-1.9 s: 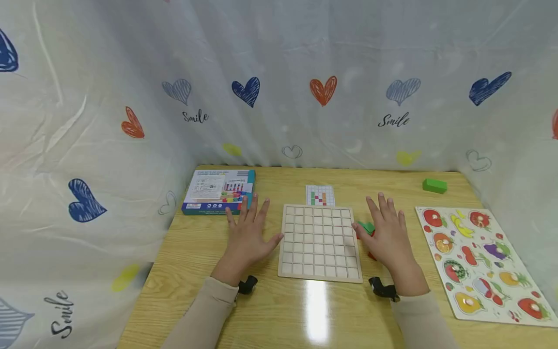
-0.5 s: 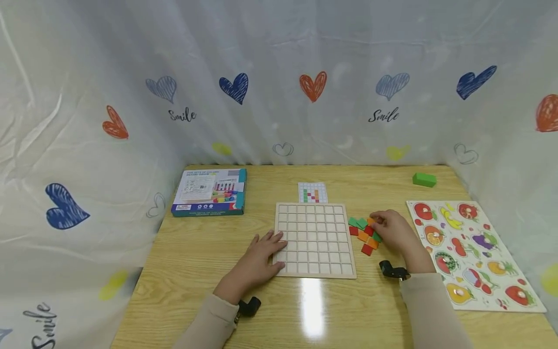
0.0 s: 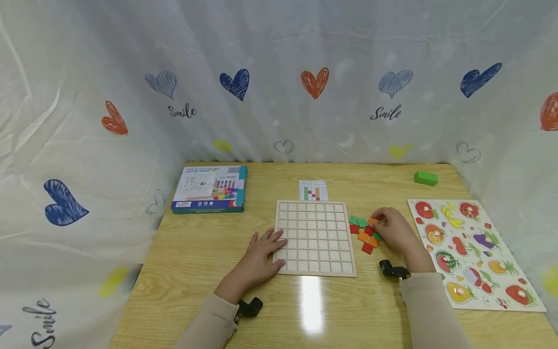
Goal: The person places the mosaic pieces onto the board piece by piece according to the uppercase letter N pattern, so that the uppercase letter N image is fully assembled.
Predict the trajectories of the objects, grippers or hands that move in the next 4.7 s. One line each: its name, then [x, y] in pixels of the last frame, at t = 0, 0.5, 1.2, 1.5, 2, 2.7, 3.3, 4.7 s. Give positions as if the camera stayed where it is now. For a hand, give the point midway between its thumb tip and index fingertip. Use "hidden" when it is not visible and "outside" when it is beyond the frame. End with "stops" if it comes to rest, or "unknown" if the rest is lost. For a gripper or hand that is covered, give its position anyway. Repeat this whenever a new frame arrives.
orange square tile: [372, 221] [364, 212] [322, 223] stops
orange square tile: [372, 242] [372, 242] [372, 242] [372, 242] [372, 242] [374, 242] [374, 242] [360, 229]
right hand: [370, 222] [362, 212] [320, 221] [320, 223] [320, 223] [336, 221] [377, 244] [357, 230]

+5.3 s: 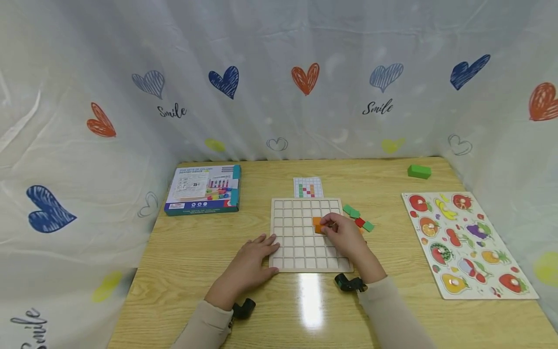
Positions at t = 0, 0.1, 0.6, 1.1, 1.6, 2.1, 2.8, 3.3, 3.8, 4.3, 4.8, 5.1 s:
orange square tile: [361, 231] [361, 231] [361, 231] [361, 231] [359, 231] [357, 232] [357, 231] [336, 228] [318, 237] stops
right hand: [319, 228] [319, 228] [319, 229] [318, 231] [338, 225] [355, 236] [356, 234] [337, 228] [319, 237] [318, 240] [320, 240] [341, 229]

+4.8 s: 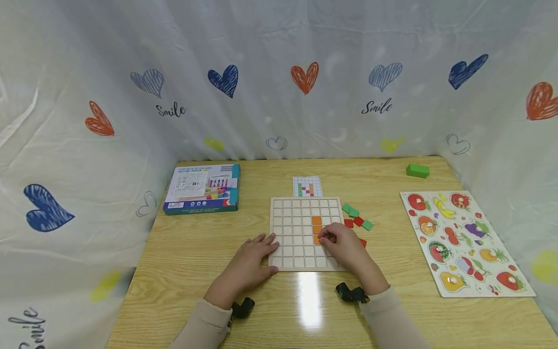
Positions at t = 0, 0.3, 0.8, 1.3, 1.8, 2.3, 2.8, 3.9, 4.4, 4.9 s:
red square tile: [364, 242] [362, 242] [361, 243] [362, 241] [363, 240] [324, 243] [319, 247] stops
right hand: [319, 239] [340, 228] [360, 241] [361, 242] [362, 239] [326, 243] [320, 246] [323, 245] [348, 223] [346, 222]

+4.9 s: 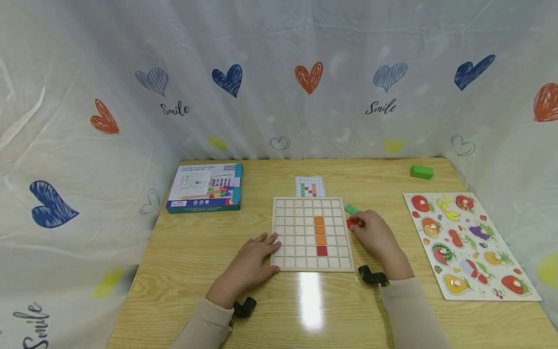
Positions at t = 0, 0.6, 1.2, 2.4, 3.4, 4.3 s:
red square tile: [352, 222] [352, 222] [352, 223] [310, 240] stops
right hand: [349, 223] [350, 224] [348, 225] [308, 240] [313, 230] [360, 219]

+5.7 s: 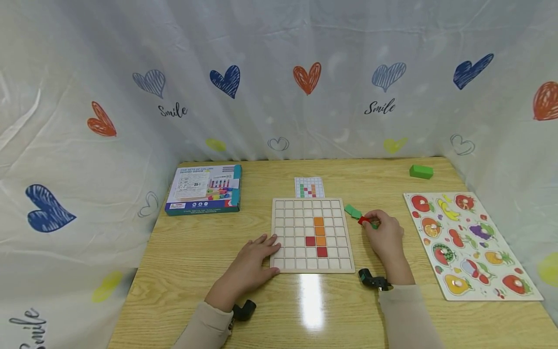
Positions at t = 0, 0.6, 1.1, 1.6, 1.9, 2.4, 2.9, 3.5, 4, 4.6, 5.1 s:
red square tile: [364, 220] [335, 219] [300, 224] [298, 230] stops
green square tile: [356, 214] [356, 214] [356, 214] [356, 214] [356, 214] [356, 214] [356, 214] [354, 214] [355, 214] [338, 211] [290, 217]
right hand: [363, 220] [334, 219] [299, 223] [297, 228] [297, 230] [304, 224] [357, 211] [354, 217] [355, 214] [336, 213] [290, 219]

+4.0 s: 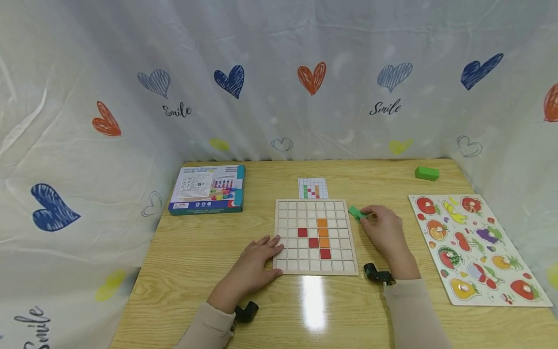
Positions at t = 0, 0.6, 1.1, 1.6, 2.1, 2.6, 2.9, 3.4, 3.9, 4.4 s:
green square tile: [359, 215] [342, 213] [294, 218] stops
right hand: [359, 215] [340, 214] [293, 220] [290, 223] [289, 223] [289, 224] [297, 219] [364, 212] [374, 226] [373, 229]

